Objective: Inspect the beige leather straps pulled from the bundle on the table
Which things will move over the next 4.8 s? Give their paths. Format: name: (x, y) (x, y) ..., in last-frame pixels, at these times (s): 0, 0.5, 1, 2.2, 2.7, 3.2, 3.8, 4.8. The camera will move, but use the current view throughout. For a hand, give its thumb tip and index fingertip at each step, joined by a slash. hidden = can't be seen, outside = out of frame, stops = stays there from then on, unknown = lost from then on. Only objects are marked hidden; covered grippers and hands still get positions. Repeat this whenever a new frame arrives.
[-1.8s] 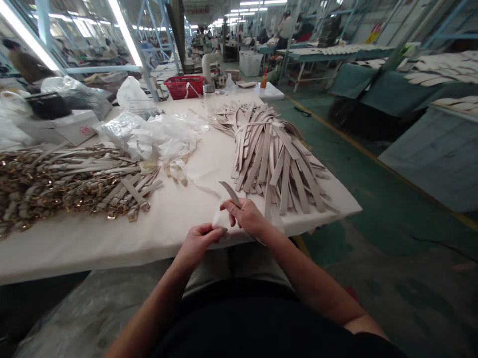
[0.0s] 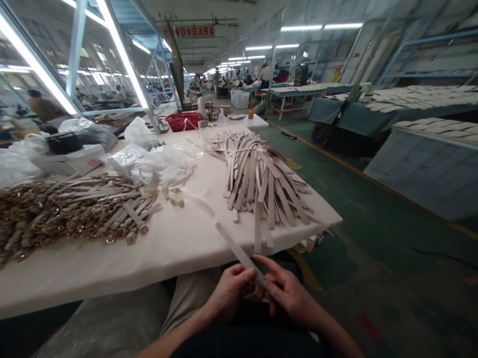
beige leather strap: (249, 265) (262, 279) (268, 285) (261, 268) (269, 261) (258, 259) (264, 270) (254, 271)
clear plastic sleeve: (220, 228) (227, 233) (228, 237) (223, 224) (227, 223) (230, 227) (233, 227) (248, 264)
left hand: (254, 268)/(255, 271) (259, 268)/(260, 271) (268, 282)/(267, 272) (270, 278)/(270, 272) (261, 256)/(256, 253) (259, 256)/(266, 258) (246, 247)/(245, 255) (221, 201)/(224, 197)
right hand: (266, 283)/(257, 259) (289, 304)/(276, 274) (301, 309)/(288, 282) unknown

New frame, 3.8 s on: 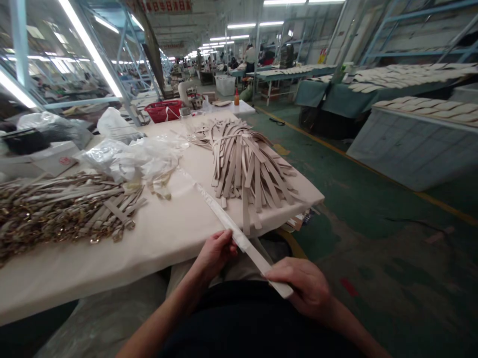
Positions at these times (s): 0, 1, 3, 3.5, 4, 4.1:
beige leather strap: (250, 250) (242, 252) outside hidden hidden hidden
clear plastic sleeve: (220, 213) (237, 246) outside hidden hidden hidden
left hand: (233, 230)/(233, 238) (207, 189)/(210, 185) outside unknown
right hand: (276, 285)/(264, 279) (293, 268)/(287, 278) (218, 202)/(215, 198) (233, 194)/(230, 192) (232, 203)/(227, 203) (233, 204)/(227, 203)

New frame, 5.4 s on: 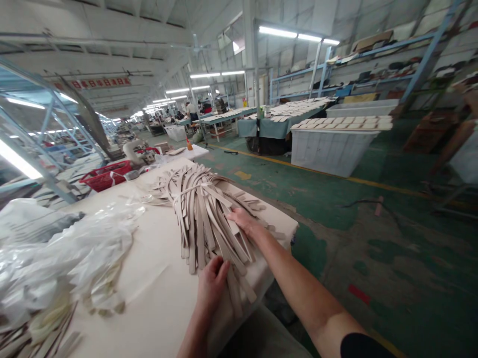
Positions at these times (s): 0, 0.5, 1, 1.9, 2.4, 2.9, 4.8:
bunch of beige leather straps: (224, 244) (230, 252) (235, 242) (259, 277) (263, 279) (252, 321) (226, 272)
left hand: (227, 262)/(228, 269) (226, 260)/(228, 265) (228, 259)/(230, 263) (258, 277)/(271, 276) (255, 249)/(255, 246) (245, 292)/(249, 292) unknown
right hand: (226, 218)/(223, 219) (237, 239)/(241, 243) (232, 233)/(228, 238) (290, 356)/outside unknown

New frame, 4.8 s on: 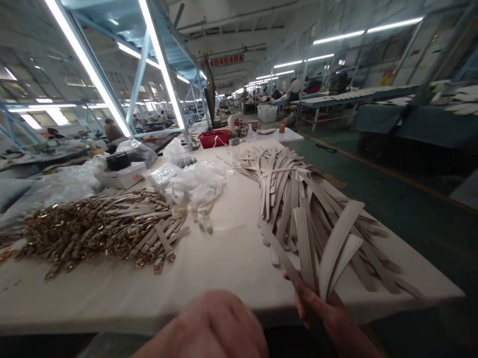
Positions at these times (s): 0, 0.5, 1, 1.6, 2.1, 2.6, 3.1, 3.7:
bunch of beige leather straps: (317, 273) (327, 282) (272, 276) (274, 267) outside (305, 343) (304, 342) (306, 347)
clear plastic sleeve: hidden (210, 215) (235, 263) (231, 257) (227, 244) (227, 245) stops
right hand: (298, 285)/(286, 286) (307, 276)/(298, 280) (251, 281)/(256, 293) (266, 282)/(260, 286) outside outside outside outside

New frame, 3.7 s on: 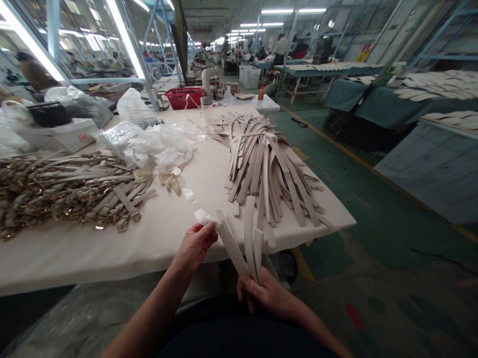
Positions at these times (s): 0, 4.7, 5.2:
bunch of beige leather straps: (250, 262) (268, 253) (323, 283)
beige leather strap: hidden (246, 263) (243, 280)
clear plastic sleeve: (192, 200) (228, 228) (238, 266)
left hand: (214, 223)/(212, 226) (256, 273)/(260, 276) (205, 194)/(209, 192)
right hand: (239, 278)/(241, 302) (254, 288)/(250, 277) (306, 325)/(300, 327)

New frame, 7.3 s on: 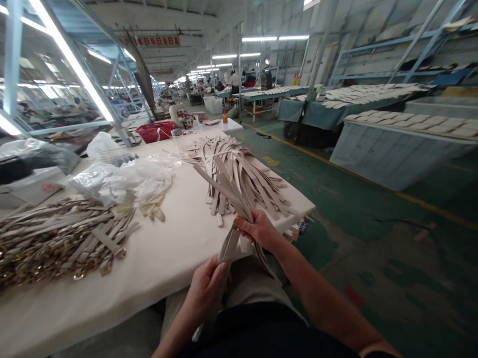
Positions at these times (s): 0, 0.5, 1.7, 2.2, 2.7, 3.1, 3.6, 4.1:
bunch of beige leather straps: (239, 202) (236, 216) (242, 225) (243, 220) (242, 211) stops
beige leather strap: (222, 268) (221, 284) hidden hidden hidden hidden hidden hidden
clear plastic sleeve: hidden hidden hidden hidden hidden hidden (154, 172) (178, 213)
right hand: (231, 222)/(237, 225) (233, 237)/(237, 239) (232, 232)/(235, 233) (235, 229)/(235, 230) (238, 215)/(237, 226) (239, 216)/(238, 229) (239, 218)/(240, 232) (238, 217)/(238, 227)

